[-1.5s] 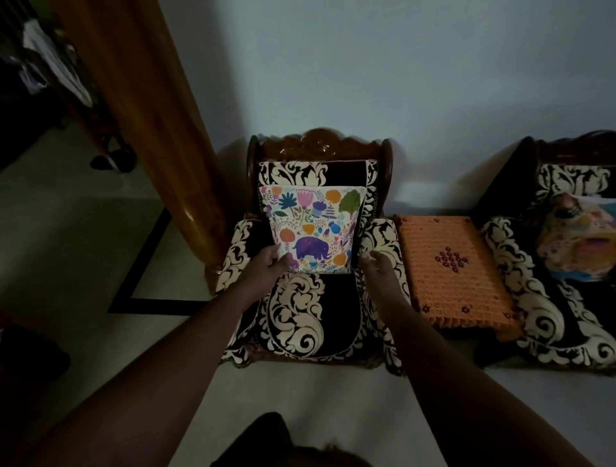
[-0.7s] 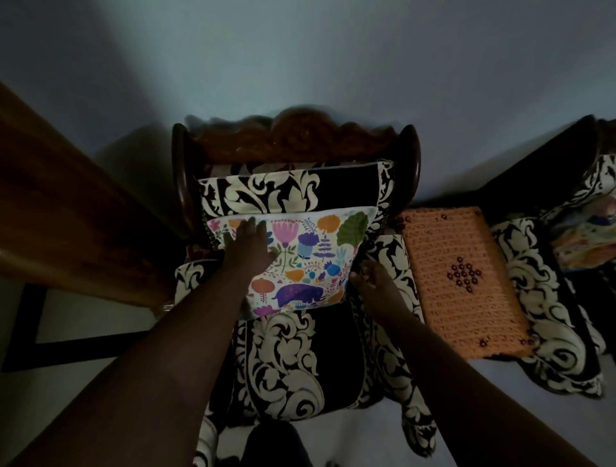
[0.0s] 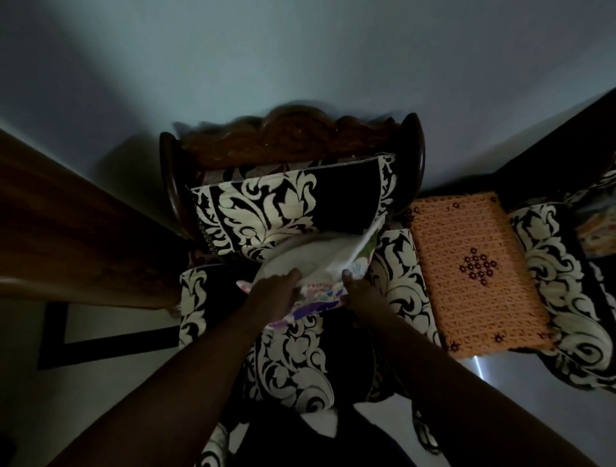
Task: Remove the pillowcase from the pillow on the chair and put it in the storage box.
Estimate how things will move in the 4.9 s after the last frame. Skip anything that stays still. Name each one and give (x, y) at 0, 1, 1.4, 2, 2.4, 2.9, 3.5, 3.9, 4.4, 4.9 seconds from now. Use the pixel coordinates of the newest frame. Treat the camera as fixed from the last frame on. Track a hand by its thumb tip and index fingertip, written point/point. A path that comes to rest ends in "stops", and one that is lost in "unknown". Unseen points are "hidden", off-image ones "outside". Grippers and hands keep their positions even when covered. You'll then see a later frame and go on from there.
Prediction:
white floral pillowcase with purple elephant: (318, 277) (345, 293) (359, 300) (362, 294) (363, 296) (377, 330) (373, 269) (341, 268) (349, 292) (359, 261)
white pillow: hidden (338, 274) (356, 260) (380, 277) (378, 287) (410, 344) (381, 305) (390, 290) (400, 271) (411, 251)
left hand: (297, 289)/(296, 276) (331, 336)/(320, 345) (365, 291)/(368, 315) (374, 267)/(369, 287) (378, 267)/(376, 271) (405, 316)/(404, 305) (338, 195)/(319, 193) (350, 196)/(353, 205) (332, 204)/(320, 207) (309, 210)/(319, 226)
right hand: (341, 268)/(338, 296) (397, 260)/(387, 244) (395, 245)/(401, 238) (433, 286)/(436, 286) (387, 232)/(392, 252) (383, 273)/(391, 275) (425, 279)/(422, 276) (371, 271)/(397, 232) (347, 285)/(375, 234) (425, 254)/(457, 254)

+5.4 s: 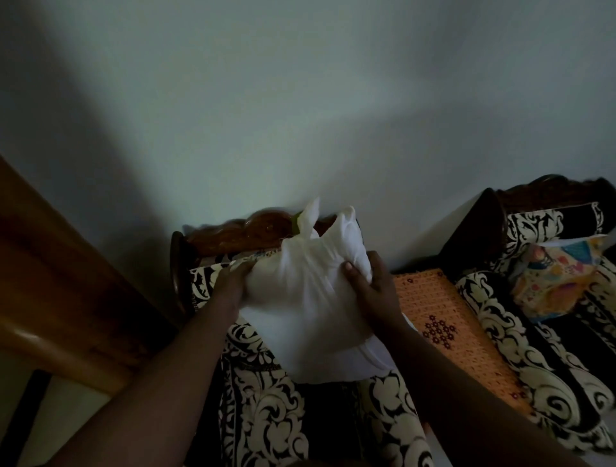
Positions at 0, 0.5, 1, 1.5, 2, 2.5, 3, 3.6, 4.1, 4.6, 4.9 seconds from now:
white floral pillowcase with purple elephant: (308, 308) (295, 317) (275, 314) (301, 334) (295, 339) (313, 336) (314, 357) (348, 338) (347, 328) (362, 297) (340, 348)
white pillow: (339, 279) (338, 298) (341, 291) (331, 288) (325, 298) (325, 288) (308, 292) (309, 310) (275, 315) (265, 299) (245, 293)
left hand: (254, 261)/(254, 266) (233, 262)/(223, 263) (196, 291)/(187, 296) (286, 258)/(269, 257) (274, 264)/(255, 267) (316, 246)/(316, 250) (251, 243)/(250, 247) (334, 280)/(323, 264) (300, 276)/(290, 251) (245, 257)/(235, 239) (230, 257)/(212, 241)
right hand: (345, 264)/(350, 261) (342, 259)/(342, 252) (381, 249)/(378, 244) (361, 249)/(360, 241) (350, 257)/(354, 245) (345, 275)/(362, 239) (370, 291)/(376, 283) (347, 275)/(359, 252) (357, 284)/(363, 289) (393, 293)/(392, 298) (359, 307)/(361, 313)

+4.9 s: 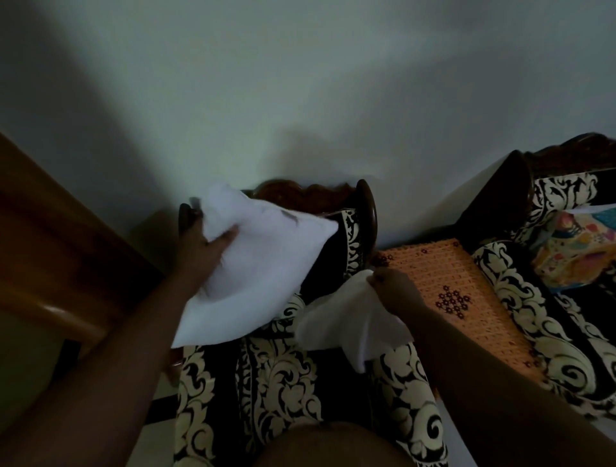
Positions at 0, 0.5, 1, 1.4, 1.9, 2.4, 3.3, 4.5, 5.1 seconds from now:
white floral pillowcase with purple elephant: (351, 320) (353, 333) (396, 397) outside outside hidden hidden hidden hidden
white pillow: (255, 265) (281, 307) (320, 357) stops
left hand: (236, 229)/(218, 213) (280, 266)/(267, 254) (377, 404)/(383, 339) outside/(438, 448) outside outside unknown
right hand: (371, 278)/(373, 285) (399, 286)/(394, 298) (423, 358)/(414, 368) outside outside unknown

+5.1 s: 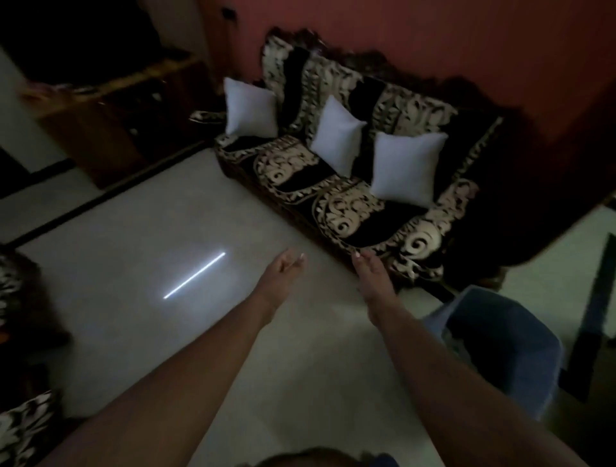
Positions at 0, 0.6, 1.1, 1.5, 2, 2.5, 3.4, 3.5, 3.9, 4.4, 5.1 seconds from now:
left hand: (305, 257)/(293, 248) outside outside outside outside outside outside outside outside outside outside
right hand: (354, 257)/(359, 253) (14, 218)/(39, 211) outside outside outside outside outside outside outside outside outside

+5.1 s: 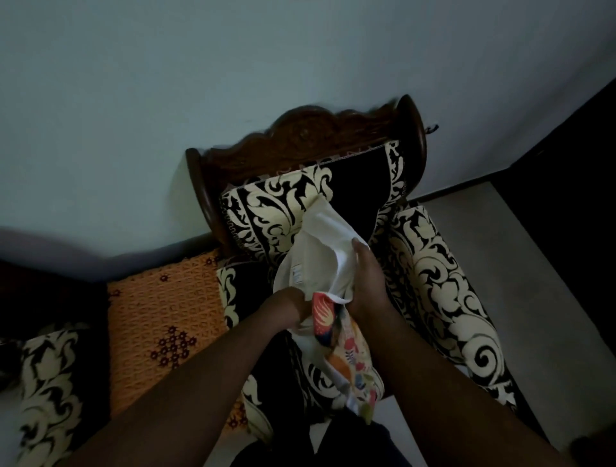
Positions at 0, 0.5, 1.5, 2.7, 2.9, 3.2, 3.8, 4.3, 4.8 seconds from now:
orange multicolored pillowcase: (332, 308) (316, 311) (332, 329) (299, 299) (297, 309) (290, 304) (286, 283) (281, 273) (279, 267)
white pillow: (310, 265) (278, 277) (312, 343) hidden hidden (298, 283) (363, 289) (376, 300) (390, 290)
left hand: (305, 305)/(303, 311) (297, 283)/(305, 295) (318, 334)/(294, 350) (235, 213)/(243, 212) (218, 216)/(237, 215) (197, 235)/(219, 256) (189, 228)/(195, 232) (165, 254)/(167, 265) (232, 217)/(235, 214)
right hand: (349, 241)/(341, 248) (348, 293)/(355, 295) (281, 278)/(321, 284) (276, 278)/(304, 262) (273, 295)/(306, 303) (305, 274)/(334, 299) (361, 247)/(388, 226) (454, 254)/(470, 246) (531, 239)/(551, 236)

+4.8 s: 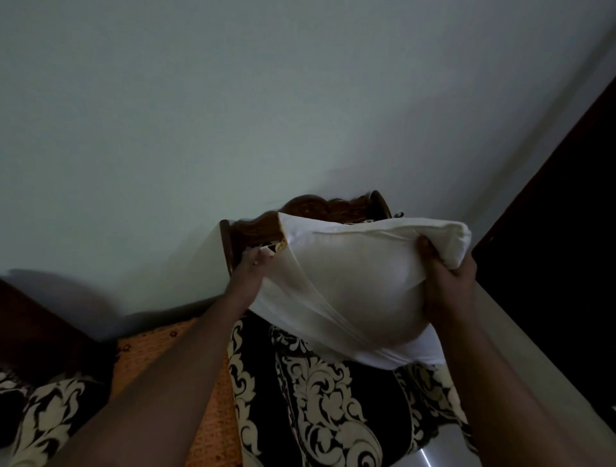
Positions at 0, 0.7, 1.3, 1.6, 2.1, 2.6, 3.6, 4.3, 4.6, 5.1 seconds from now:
orange multicolored pillowcase: (289, 299) (294, 298) (292, 304) (291, 308) (265, 322) (267, 325) (265, 356) outside outside hidden
white pillow: (366, 284) (370, 294) (359, 313) (358, 313) (361, 307) (366, 326) (368, 367) (368, 367) (368, 367) hidden
left hand: (269, 245)/(264, 251) (321, 242)/(313, 251) (296, 248)/(289, 263) (282, 253)/(279, 261) (257, 276)/(244, 281) (256, 282)/(244, 286) (235, 325)/(226, 320) outside outside unknown
right hand: (424, 238)/(429, 233) (336, 275)/(359, 240) (313, 290)/(335, 281) (332, 289)/(344, 290) (396, 264)/(403, 278) (392, 286)/(398, 298) (320, 350)/(326, 332) outside outside outside

